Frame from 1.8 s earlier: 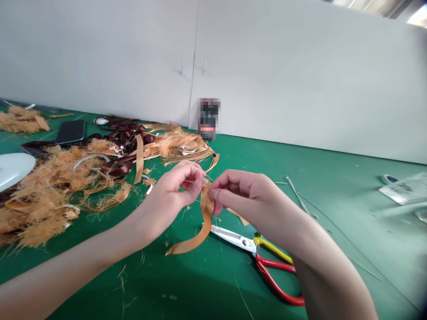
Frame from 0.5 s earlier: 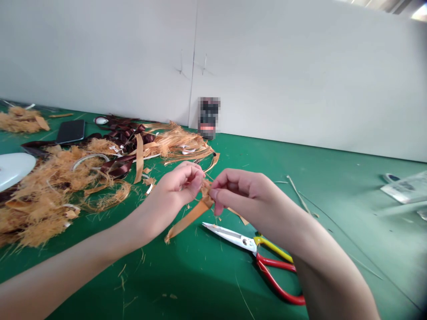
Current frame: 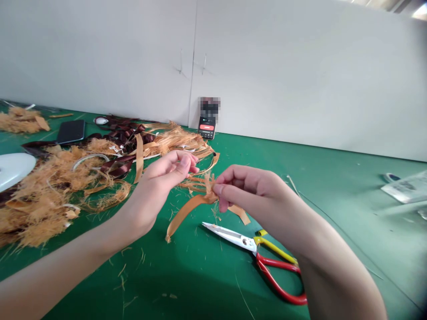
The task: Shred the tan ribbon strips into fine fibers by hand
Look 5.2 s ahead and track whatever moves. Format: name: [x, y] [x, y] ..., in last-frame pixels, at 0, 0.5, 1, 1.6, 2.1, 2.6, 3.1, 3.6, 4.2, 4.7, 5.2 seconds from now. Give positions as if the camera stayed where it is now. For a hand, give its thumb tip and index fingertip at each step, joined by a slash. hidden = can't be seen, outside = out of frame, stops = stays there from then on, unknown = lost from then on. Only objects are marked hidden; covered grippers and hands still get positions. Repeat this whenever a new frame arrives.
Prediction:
tan ribbon strip: [192, 204] [198, 205] [193, 201] [216, 218] [208, 207] [220, 217] [209, 207] [202, 217] [205, 222] [200, 218] [206, 226]
left hand: [193, 154]/[196, 166] [212, 180]/[210, 183] [205, 169]/[204, 168] [212, 178]/[207, 171] [223, 193]/[212, 172] [221, 194]/[210, 172] [222, 197]/[214, 178] [218, 194]/[214, 184] [216, 179]/[213, 184] [221, 185]/[216, 189] [217, 184]/[214, 192]
right hand: [217, 188]/[215, 196] [216, 184]/[213, 195] [215, 179]/[215, 191] [218, 176]/[217, 183] [217, 177]/[220, 165] [218, 177]/[226, 159] [220, 172]/[231, 153] [222, 174]/[232, 153] [220, 177]/[229, 154] [219, 181]/[226, 155] [231, 172]/[235, 149]

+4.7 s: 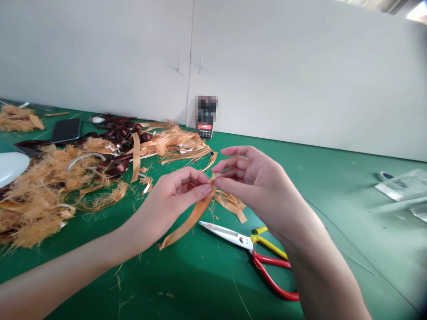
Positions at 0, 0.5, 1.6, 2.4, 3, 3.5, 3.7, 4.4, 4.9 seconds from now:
tan ribbon strip: [194, 217] [200, 224] [201, 223] [201, 220] [187, 227] [164, 215] [165, 230] [181, 207] [196, 211]
left hand: [215, 184]/[211, 188] [212, 183]/[209, 191] [214, 183]/[211, 189] [208, 185]/[204, 188] [187, 204]/[184, 210] [160, 195]/[163, 200] [176, 204]/[182, 210] [197, 185]/[193, 190] [207, 173]/[200, 179]
right hand: [214, 180]/[221, 154] [225, 170]/[230, 148] [225, 180]/[230, 191] [224, 160]/[222, 172] [211, 204]/[213, 214] [249, 209]/[245, 211] [226, 209]/[226, 191] [203, 191]/[201, 202] [199, 180]/[199, 193]

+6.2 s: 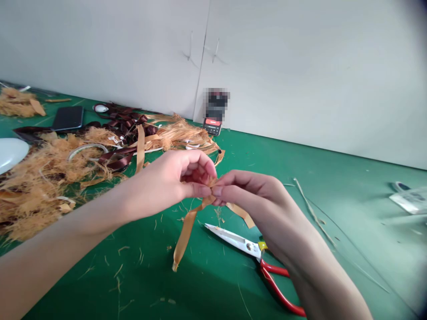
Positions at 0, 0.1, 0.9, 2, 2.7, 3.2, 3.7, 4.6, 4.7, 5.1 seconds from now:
tan ribbon strip: [188, 222] [188, 222] [212, 243] [196, 229] [193, 216] [193, 212] [196, 219] [217, 259] [212, 260] [186, 196]
left hand: [218, 188]/[212, 183] [217, 187]/[211, 183] [224, 206]/[220, 188] [218, 176]/[215, 171] [225, 166]/[220, 177] [224, 171]/[216, 176] [229, 171]/[224, 191] [226, 170]/[230, 174] [223, 165]/[222, 177] [216, 160]/[215, 170]
right hand: [213, 187]/[212, 198] [213, 186]/[212, 196] [216, 195]/[219, 204] [213, 185]/[214, 195] [220, 177]/[213, 187] [217, 178]/[213, 188] [223, 183]/[227, 200] [215, 180]/[212, 191] [213, 176]/[210, 190] [215, 170]/[215, 171]

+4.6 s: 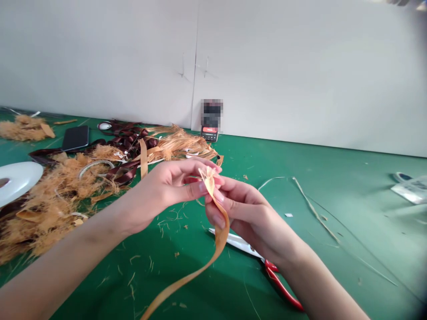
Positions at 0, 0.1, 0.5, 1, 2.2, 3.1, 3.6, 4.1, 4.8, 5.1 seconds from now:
tan ribbon strip: [213, 256] [211, 258] [188, 205] [194, 218] [184, 213] [189, 213] [190, 215] [189, 221] [217, 197] [239, 172]
left hand: [217, 183]/[222, 185] [216, 178]/[216, 188] [211, 173]/[211, 180] [212, 176]/[214, 181] [219, 186]/[215, 195] [219, 189]/[216, 200] [215, 186]/[213, 196] [219, 193]/[214, 202] [227, 206]/[226, 195] [210, 181]/[218, 186]
right hand: [209, 191]/[207, 201] [208, 188]/[207, 200] [210, 182]/[211, 182] [216, 178]/[214, 187] [220, 183]/[223, 186] [224, 186]/[235, 178] [234, 180]/[241, 173] [223, 189]/[233, 178] [241, 172]/[255, 169] [289, 154]/[303, 158]

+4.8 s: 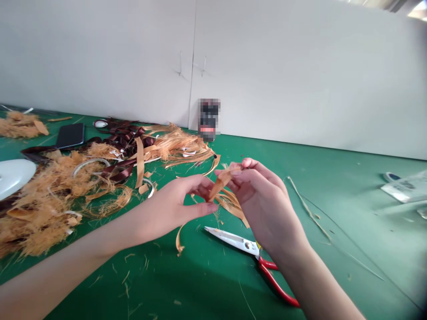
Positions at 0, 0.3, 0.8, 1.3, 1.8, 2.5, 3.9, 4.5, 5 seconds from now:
tan ribbon strip: [211, 194] [232, 170] [200, 192] [210, 221] [212, 221] [207, 231] [175, 244] [163, 224] [161, 224]
left hand: [221, 203]/[220, 192] [204, 178]/[213, 184] [181, 182]/[207, 174] [191, 177]/[204, 168] [209, 188]/[206, 172] [188, 175]/[197, 163] [175, 218]/[179, 196] [192, 206]/[192, 203] [189, 198]/[185, 198]
right hand: [234, 170]/[247, 167] [281, 153]/[294, 156] [224, 172]/[220, 175] [196, 208]/[203, 196] [199, 199]/[207, 199] [193, 213]/[199, 214] [207, 218]/[202, 216] [253, 246]/[250, 229] unknown

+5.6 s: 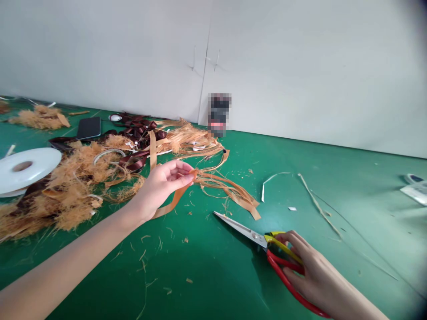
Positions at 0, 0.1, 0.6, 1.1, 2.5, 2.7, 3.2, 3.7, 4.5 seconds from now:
tan ribbon strip: [173, 203] [174, 202] [182, 202] [193, 208] [178, 196] [178, 200] [195, 180] [207, 183] [203, 182]
red and yellow scissors: [264, 241] [265, 240] [273, 225] [256, 219] [257, 222] [254, 233] stops
left hand: [197, 176]/[193, 172] [197, 176]/[193, 172] [206, 176]/[200, 165] [215, 189]/[213, 170] [203, 168]/[200, 166] [202, 167]/[199, 160] [222, 160]/[222, 149] [227, 167]/[223, 167] [219, 159]/[216, 164]
right hand: [281, 259]/[273, 244] [274, 253]/[273, 239] [264, 239]/[279, 222] [250, 235]/[265, 230] [260, 233]/[266, 233] [269, 243]/[263, 234] [244, 193]/[244, 172] [227, 171]/[222, 182] [222, 186]/[218, 180]

